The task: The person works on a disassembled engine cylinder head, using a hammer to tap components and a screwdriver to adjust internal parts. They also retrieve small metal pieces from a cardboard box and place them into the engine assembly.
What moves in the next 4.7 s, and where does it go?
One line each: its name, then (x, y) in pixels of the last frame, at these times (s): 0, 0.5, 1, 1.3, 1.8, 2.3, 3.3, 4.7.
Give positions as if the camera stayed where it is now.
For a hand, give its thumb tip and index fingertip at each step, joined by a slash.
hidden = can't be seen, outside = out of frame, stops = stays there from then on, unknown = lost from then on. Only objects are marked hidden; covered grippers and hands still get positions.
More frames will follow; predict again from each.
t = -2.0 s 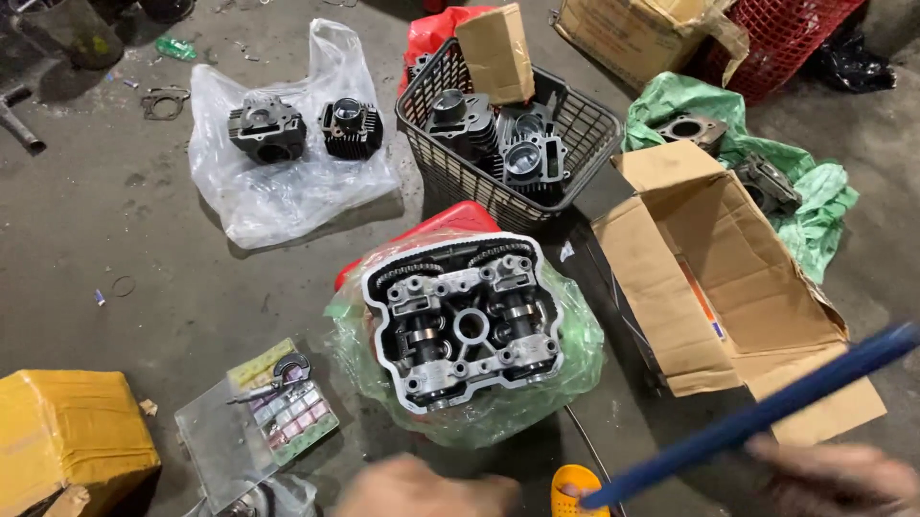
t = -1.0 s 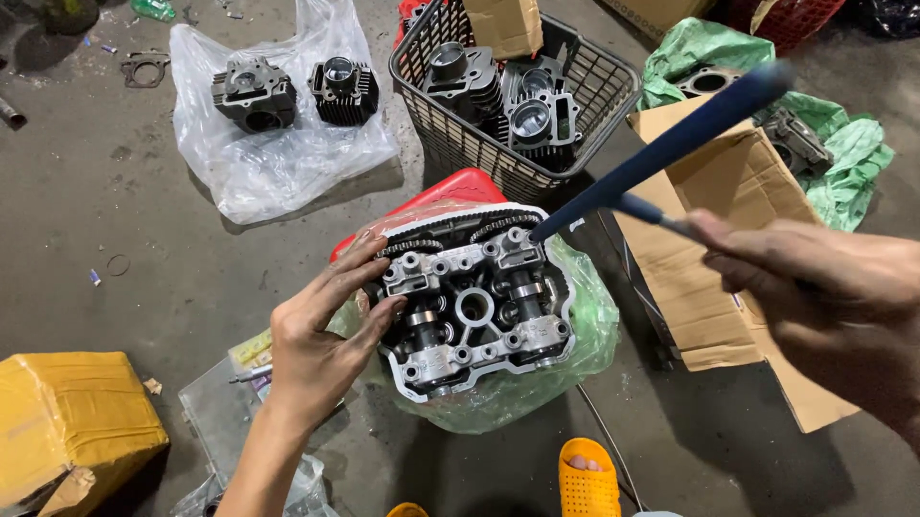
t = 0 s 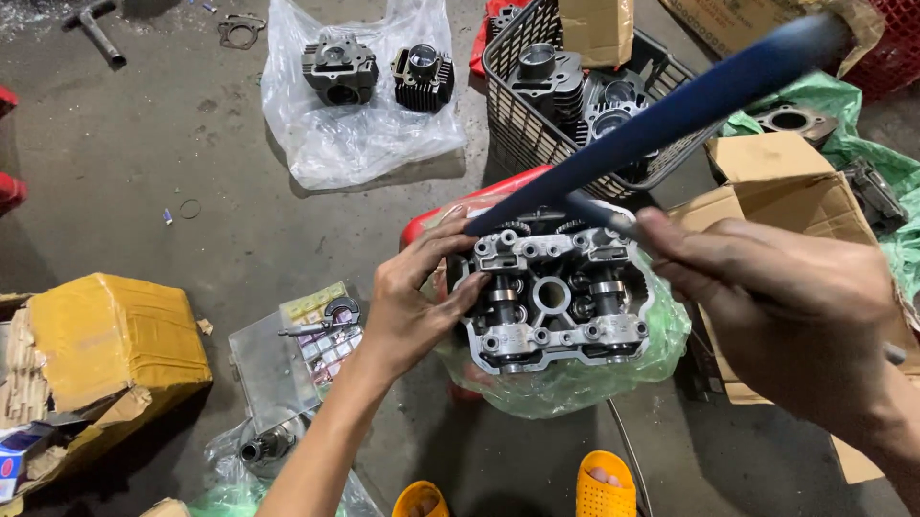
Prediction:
blue T-handle socket wrench: (625, 223) (614, 220) (813, 238) (766, 233) (767, 229) (652, 250) (592, 236) (794, 211)
twin-cam engine cylinder head in green plastic wrap: (552, 294) (548, 292) (531, 294) (523, 291) (526, 289) (541, 289) (544, 284) (533, 286)
right hand: (653, 271)/(641, 240) (644, 261)/(637, 246) (849, 284)/(842, 241) (817, 283)/(807, 249) (826, 274)/(823, 240) (707, 285)/(699, 251) (644, 270)/(633, 237) (798, 272)/(791, 240)

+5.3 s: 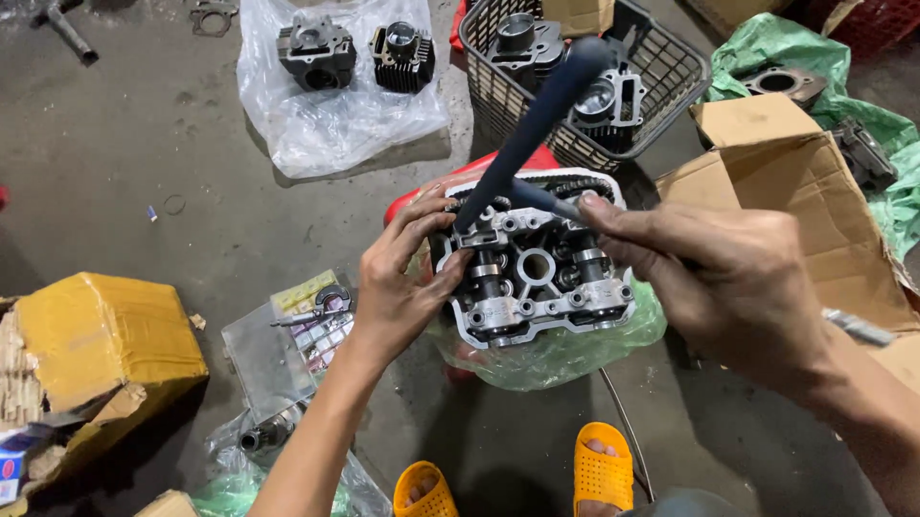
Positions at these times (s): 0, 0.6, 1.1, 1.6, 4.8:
blue T-handle socket wrench: (568, 210) (794, 184) (781, 174) (612, 196) hidden
left hand: (466, 259)/(454, 223) (466, 256)/(456, 223) (467, 256)/(457, 222) (468, 264)/(457, 226) (447, 267)/(450, 221)
right hand: (625, 238)/(610, 208) (819, 237)/(816, 203) (809, 228)/(801, 198) (645, 239)/(640, 219) unknown

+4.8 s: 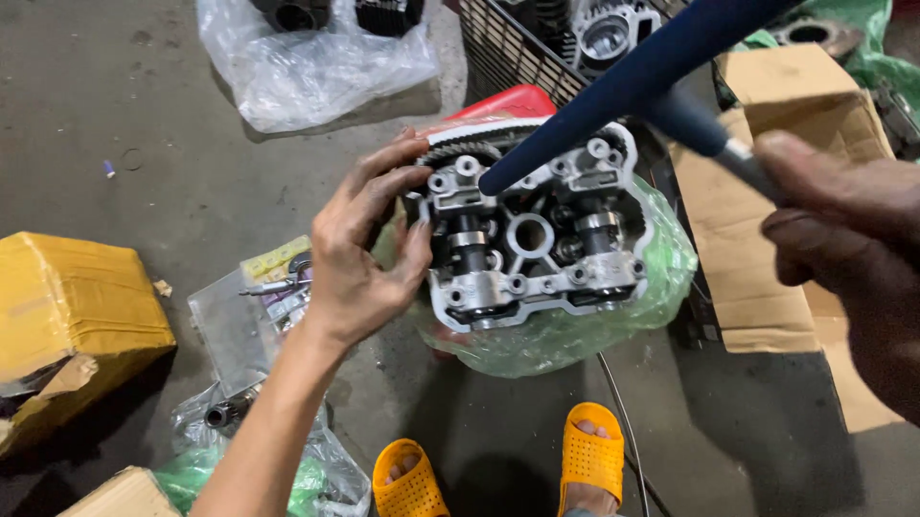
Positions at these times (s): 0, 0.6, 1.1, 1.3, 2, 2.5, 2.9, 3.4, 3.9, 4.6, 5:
blue T-handle socket wrench: hidden (674, 114) (775, 23) (676, 99) (768, 167) (776, 164) (875, 108) (674, 427) (672, 383) stops
twin-cam engine cylinder head in green plastic wrap: (530, 234) (562, 232) (568, 227) (562, 229) (519, 250) (520, 252) (524, 242) (517, 252) (525, 259) (488, 262) (477, 271)
left hand: (423, 228)/(427, 173) (498, 334)/(412, 175) (500, 320)/(425, 182) (504, 334)/(420, 183) (447, 215)/(452, 169) (445, 220)/(452, 177) (445, 207)/(447, 160) (441, 216)/(443, 170) (384, 269)/(364, 217) (410, 184)/(401, 174) (403, 158)/(396, 172)

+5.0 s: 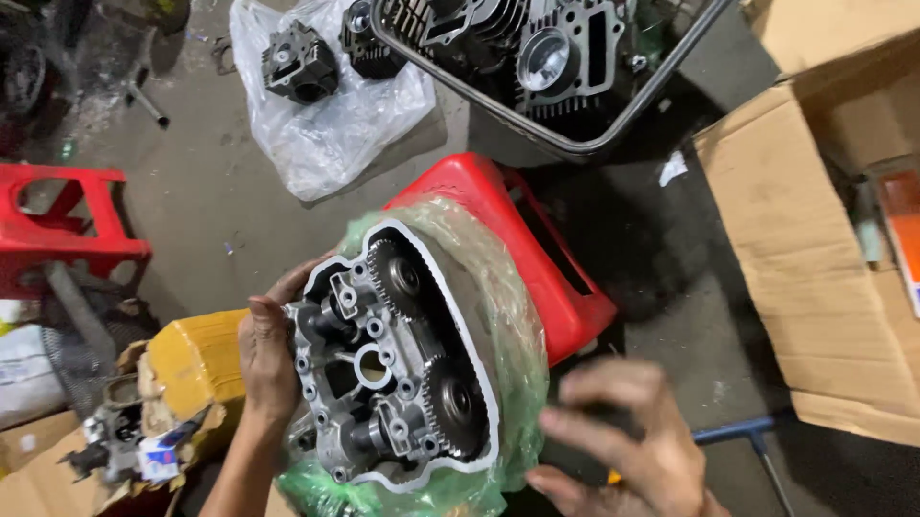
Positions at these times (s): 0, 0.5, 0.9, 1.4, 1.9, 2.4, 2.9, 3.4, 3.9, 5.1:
twin-cam engine cylinder head in green plastic wrap: (395, 362) (385, 361) (390, 360) (389, 363) (397, 359) (402, 360) (402, 360) (402, 359) (340, 398) (387, 357)
left hand: (253, 305)/(326, 263) (328, 466)/(303, 409) (418, 464)/(394, 403) (437, 457)/(396, 405) (447, 453)/(405, 416) (453, 454)/(409, 413) (451, 454)/(407, 414) (450, 454)/(406, 412) (317, 491)/(268, 402) (338, 360)/(320, 310)
right hand: (512, 487)/(526, 439) (432, 467)/(424, 375) (469, 465)/(444, 358) (480, 471)/(452, 368) (479, 470)/(457, 364) (480, 470)/(455, 364) (477, 469)/(455, 364) (476, 467)/(452, 363) (484, 391)/(455, 289) (408, 333)/(379, 238)

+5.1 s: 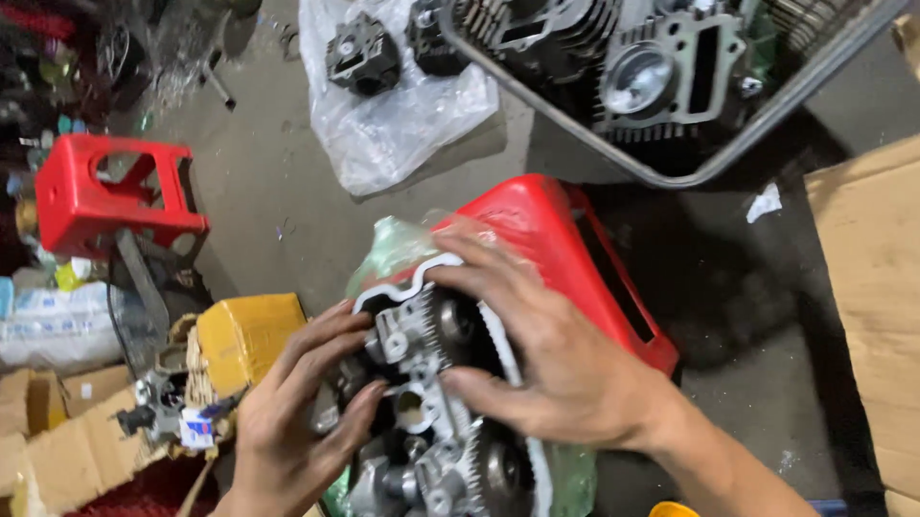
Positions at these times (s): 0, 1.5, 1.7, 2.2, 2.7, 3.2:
twin-cam engine cylinder head in green plastic wrap: (431, 402) (444, 425) (446, 420) stops
left hand: (380, 392)/(366, 339) (419, 376)/(396, 345) (424, 372)/(398, 341) (424, 366)/(403, 336) (433, 364)/(409, 334) (438, 370)/(410, 342)
right hand: (457, 385)/(433, 278) (493, 390)/(452, 286) (496, 388)/(457, 284) (498, 384)/(463, 277) (500, 383)/(465, 276) (494, 385)/(456, 283)

